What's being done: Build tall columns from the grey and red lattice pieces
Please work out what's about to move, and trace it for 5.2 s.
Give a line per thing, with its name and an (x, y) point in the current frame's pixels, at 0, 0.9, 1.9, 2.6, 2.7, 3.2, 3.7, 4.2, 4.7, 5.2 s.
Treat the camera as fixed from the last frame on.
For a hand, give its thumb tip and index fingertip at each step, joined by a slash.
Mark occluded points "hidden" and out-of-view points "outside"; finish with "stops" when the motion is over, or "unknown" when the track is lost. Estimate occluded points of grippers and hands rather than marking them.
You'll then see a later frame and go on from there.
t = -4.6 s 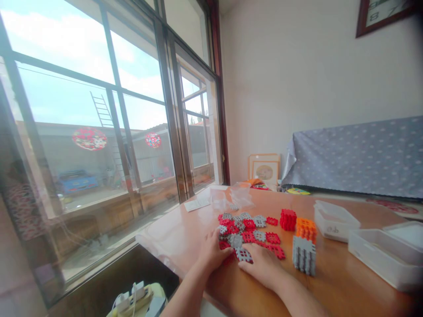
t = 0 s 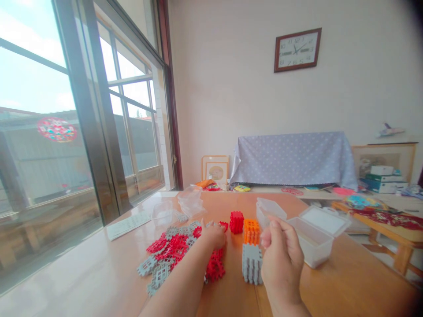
grey lattice cube: (252, 264) (252, 264) (252, 264) (252, 264) (252, 264) (252, 264) (252, 264) (250, 262) (250, 262) (239, 252)
small red lattice piece: (223, 226) (218, 239) (213, 234) (212, 244) (208, 244) (203, 243) stops
left hand: (226, 234)/(227, 232) (211, 241)/(213, 241) (207, 230)/(211, 226) (212, 252)/(212, 243) (206, 244)/(206, 235) (226, 244)/(228, 250) (230, 253)/(232, 256) (235, 260)/(238, 263) (234, 256)/(235, 260) (227, 241)/(228, 248)
right hand: (275, 224)/(268, 223) (277, 223)/(270, 219) (277, 222)/(271, 220) (276, 223)/(271, 220) (278, 222)/(274, 219) (279, 222)/(275, 220) (266, 272)/(273, 260) unknown

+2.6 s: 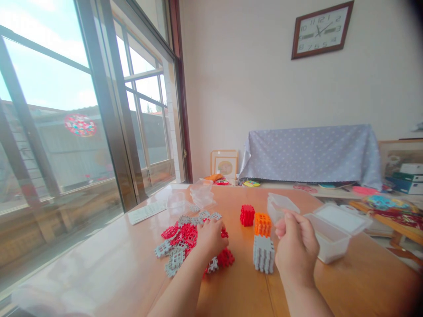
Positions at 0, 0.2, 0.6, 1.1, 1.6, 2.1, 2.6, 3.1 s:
grey lattice cube: (264, 254) (264, 254) (264, 254) (264, 254) (261, 252) (260, 252) (250, 242) (239, 228)
small red lattice piece: (224, 233) (220, 233) (215, 232) (215, 232) (215, 232) (215, 232) (215, 232) hidden
left hand: (224, 241)/(224, 232) (218, 232)/(219, 224) (238, 234)/(240, 239) (242, 242)/(244, 245) (247, 249)/(250, 252) (246, 245)/(247, 249) (239, 231)/(239, 238) (234, 216)/(232, 225)
right hand: (290, 215)/(285, 213) (293, 215)/(288, 212) (293, 215)/(289, 213) (278, 261)/(284, 252) unknown

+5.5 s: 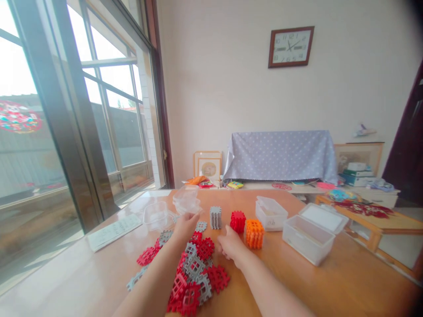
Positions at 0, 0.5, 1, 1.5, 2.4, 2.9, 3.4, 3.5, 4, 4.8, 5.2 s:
small grey lattice piece: hidden hidden (209, 251) (209, 251) (218, 250) (244, 261) (253, 275) (252, 277) (256, 281) (251, 280) (251, 280)
left hand: (202, 212)/(199, 219) (216, 259)/(205, 250) (204, 244)/(205, 242) (203, 237)/(202, 231) (215, 252)/(215, 239) (211, 254)/(214, 243) (206, 255)/(209, 252) (204, 255)/(208, 251) (201, 252)/(204, 250) (201, 265)/(201, 261) (204, 274)/(204, 266)
right hand: (218, 239)/(222, 230) (228, 256)/(228, 246) (236, 264)/(231, 260) (234, 311)/(230, 279) (233, 248)/(231, 239) (243, 259)/(236, 255) (252, 269)/(249, 269) (253, 269)/(251, 270) (257, 277)/(255, 271) (248, 272)/(258, 267) (246, 265)/(257, 267)

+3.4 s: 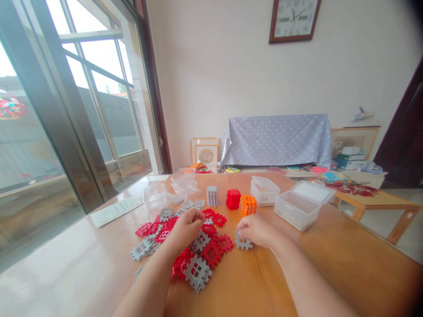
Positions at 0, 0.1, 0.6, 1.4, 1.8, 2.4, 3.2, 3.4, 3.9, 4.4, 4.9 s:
small grey lattice piece: (201, 240) (201, 240) (201, 240) (201, 240) (201, 240) (201, 242) (206, 221) (208, 218) (213, 221) (219, 225) (219, 232)
left hand: (201, 225)/(204, 222) (199, 225)/(203, 222) (197, 222)/(200, 221) (196, 232)/(197, 229) (199, 239)/(199, 233) (201, 237)/(202, 230) (203, 219)/(202, 217) (204, 216)/(203, 217) (209, 218)/(206, 218) (213, 221)/(211, 219) (217, 226)/(216, 223)
right hand: (243, 235)/(241, 236) (244, 235)/(242, 236) (248, 241)/(246, 237) (239, 238)/(249, 234) (238, 233)/(247, 233) (235, 233)/(244, 234) (238, 234)/(244, 235) (241, 235)/(244, 234) (243, 239)/(248, 238) (245, 219)/(246, 224) (227, 248)/(221, 216)

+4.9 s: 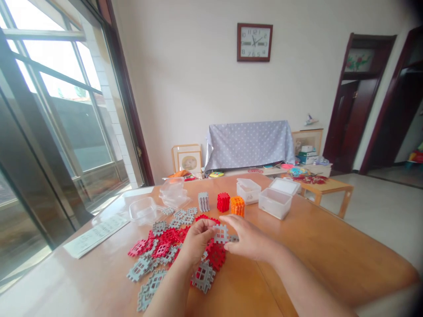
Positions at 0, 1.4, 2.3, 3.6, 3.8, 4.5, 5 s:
small grey lattice piece: (220, 233) (239, 239) (238, 244) stops
left hand: (218, 228)/(215, 226) (210, 251)/(216, 246) (219, 235)/(225, 231) (179, 240)/(185, 232) (180, 243)/(189, 234) (174, 233)/(178, 228) (189, 246)/(192, 238)
right hand: (229, 246)/(219, 219) (246, 248)/(237, 237) (240, 231)/(238, 227) (199, 238)/(191, 229) (196, 243)/(190, 235) (219, 233)/(218, 224) (206, 243)/(196, 235)

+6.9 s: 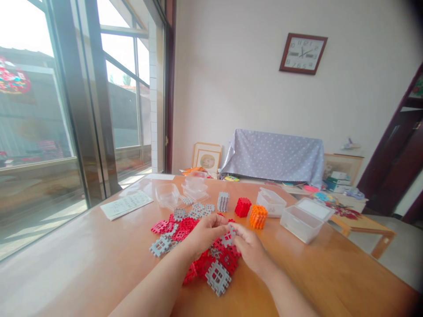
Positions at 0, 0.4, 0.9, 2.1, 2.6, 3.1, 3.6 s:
small grey lattice piece: (229, 233) (229, 225) (231, 226) (260, 249) stops
large grey lattice piece: (218, 277) (218, 277) (218, 277) (218, 277) (218, 275) (227, 245) (227, 227)
left hand: (229, 228)/(226, 225) (225, 226)/(218, 223) (228, 227)/(222, 228) (216, 246)/(220, 241) (217, 240)/(220, 239) (220, 228)/(215, 234) (221, 222)/(220, 226)
right hand: (233, 236)/(226, 227) (230, 233)/(234, 218) (233, 235)/(233, 217) (264, 252)/(261, 239) (222, 296)/(221, 267) (227, 247)/(225, 249) (224, 229)/(222, 234)

